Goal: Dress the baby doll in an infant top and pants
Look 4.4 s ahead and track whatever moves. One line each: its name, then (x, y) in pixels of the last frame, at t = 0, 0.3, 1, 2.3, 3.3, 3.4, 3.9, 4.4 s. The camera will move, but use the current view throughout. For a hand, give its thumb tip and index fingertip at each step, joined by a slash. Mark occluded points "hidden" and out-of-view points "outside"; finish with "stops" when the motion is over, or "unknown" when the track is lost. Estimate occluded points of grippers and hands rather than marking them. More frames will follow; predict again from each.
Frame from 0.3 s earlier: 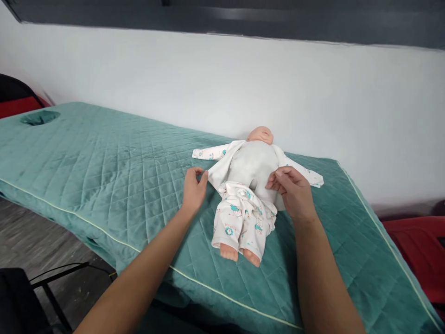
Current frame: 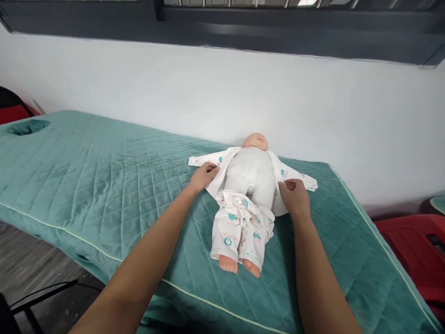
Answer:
white printed infant pants: (241, 226) (241, 226) (241, 226) (242, 225) (238, 229) (237, 228) (237, 222) (246, 214)
left hand: (220, 169)/(217, 168) (228, 165)/(225, 171) (207, 169)/(205, 166) (226, 185)/(225, 189) (234, 218)/(237, 214) (236, 218)/(238, 215) (242, 196)/(243, 201) (227, 174)/(225, 179)
right hand: (280, 182)/(285, 181) (276, 184)/(278, 186) (299, 196)/(300, 198) (274, 196)/(276, 206) (241, 224)/(246, 217) (242, 223)/(249, 217) (247, 203)/(255, 201) (279, 194)/(282, 191)

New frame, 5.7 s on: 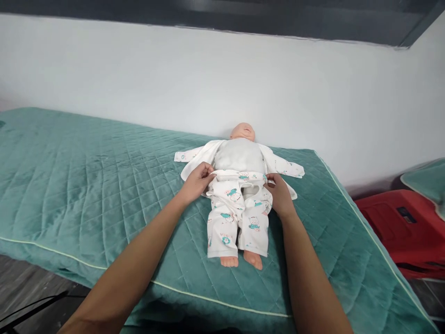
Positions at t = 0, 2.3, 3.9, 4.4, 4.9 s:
left hand: (217, 175)/(213, 174) (216, 179)/(226, 173) (216, 174)/(220, 170) (214, 170)/(218, 163) (214, 166)/(219, 162)
right hand: (262, 184)/(264, 179) (255, 184)/(249, 173) (262, 178)/(259, 176) (264, 181)/(261, 180) (263, 176)/(262, 172)

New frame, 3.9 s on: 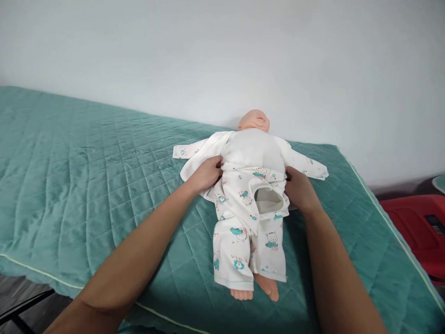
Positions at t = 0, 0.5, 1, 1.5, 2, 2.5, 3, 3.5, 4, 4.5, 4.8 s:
white printed infant pants: (250, 222) (250, 222) (252, 221) (251, 221) (250, 218) (249, 213) stops
left hand: (222, 175)/(227, 170) (221, 170)/(225, 162) (220, 165)/(226, 160) (229, 160)/(232, 159) (229, 156)/(230, 161) (227, 150)/(226, 157) (219, 154)/(219, 160) (226, 167)/(227, 159) (226, 171)/(231, 162) (231, 163)/(228, 163) (225, 163)/(223, 163)
right hand: (278, 180)/(274, 177) (280, 184)/(276, 182) (279, 178)/(277, 173) (282, 167)/(285, 170) (270, 178)/(278, 183) (272, 155)/(276, 163) (278, 167)/(279, 168) (278, 170)/(281, 169) (277, 177)/(278, 172) (277, 181)/(279, 180) (276, 180)/(275, 174)

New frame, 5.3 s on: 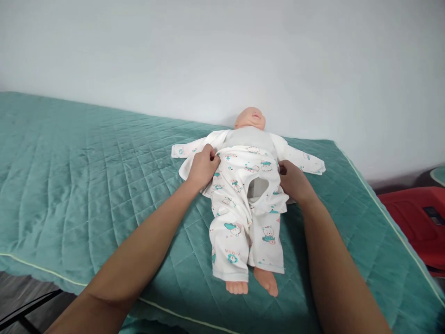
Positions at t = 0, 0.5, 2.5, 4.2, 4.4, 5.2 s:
baby doll: (249, 137) (249, 137) (249, 135) (251, 133) (251, 134) (249, 124)
left hand: (215, 157)/(215, 158) (224, 164)/(225, 164) (223, 165)/(226, 163) unknown
right hand: (272, 174)/(272, 170) (264, 170)/(269, 165) (265, 169)/(260, 163) (264, 166)/(260, 158) (265, 165)/(261, 160) (279, 152)/(280, 153)

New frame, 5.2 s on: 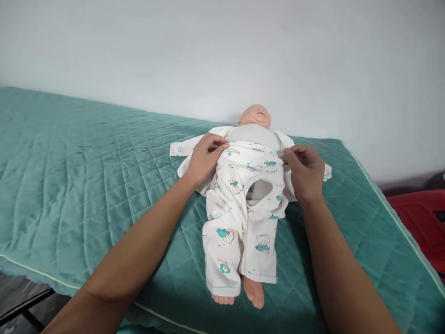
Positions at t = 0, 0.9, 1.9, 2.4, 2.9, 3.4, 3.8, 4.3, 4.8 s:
white printed infant pants: (245, 211) (244, 213) (246, 199) (246, 198) (246, 193) (244, 195) (242, 201) (241, 200) (245, 207)
left hand: (225, 145)/(227, 144) (236, 144)/(233, 147) (228, 130)/(228, 132) (231, 136)/(242, 126) (227, 147)/(234, 133) (209, 177)/(212, 178) (211, 198)/(201, 213) (207, 239)/(204, 245) (212, 268)/(223, 261)
right hand: (283, 151)/(284, 153) (269, 156)/(276, 165) (261, 132)/(264, 138) (262, 130)/(260, 130) (271, 145)/(265, 134) (282, 203)/(285, 187) (263, 273)/(268, 257) (267, 266)/(262, 262) (274, 317)/(269, 306)

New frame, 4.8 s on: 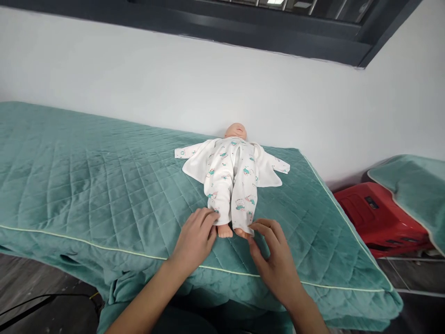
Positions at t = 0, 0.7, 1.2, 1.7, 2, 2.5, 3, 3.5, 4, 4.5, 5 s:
left hand: (213, 224)/(220, 218) (210, 215)/(211, 217) (199, 232)/(201, 233) (233, 226)/(240, 218) (234, 224)/(238, 221) (221, 241)/(225, 224) (211, 234)/(216, 235) (211, 232)/(216, 233) (197, 209)/(203, 203) (223, 186)/(227, 178) (225, 185)/(226, 179)
right hand: (252, 236)/(248, 227) (226, 222)/(225, 220) (232, 231)/(225, 232) (246, 236)/(247, 229) (247, 231)/(248, 233) (260, 245)/(254, 238) (259, 224)/(255, 215) (250, 194)/(248, 183) (250, 185)/(247, 187) (247, 189)/(244, 187) (246, 190)/(249, 197)

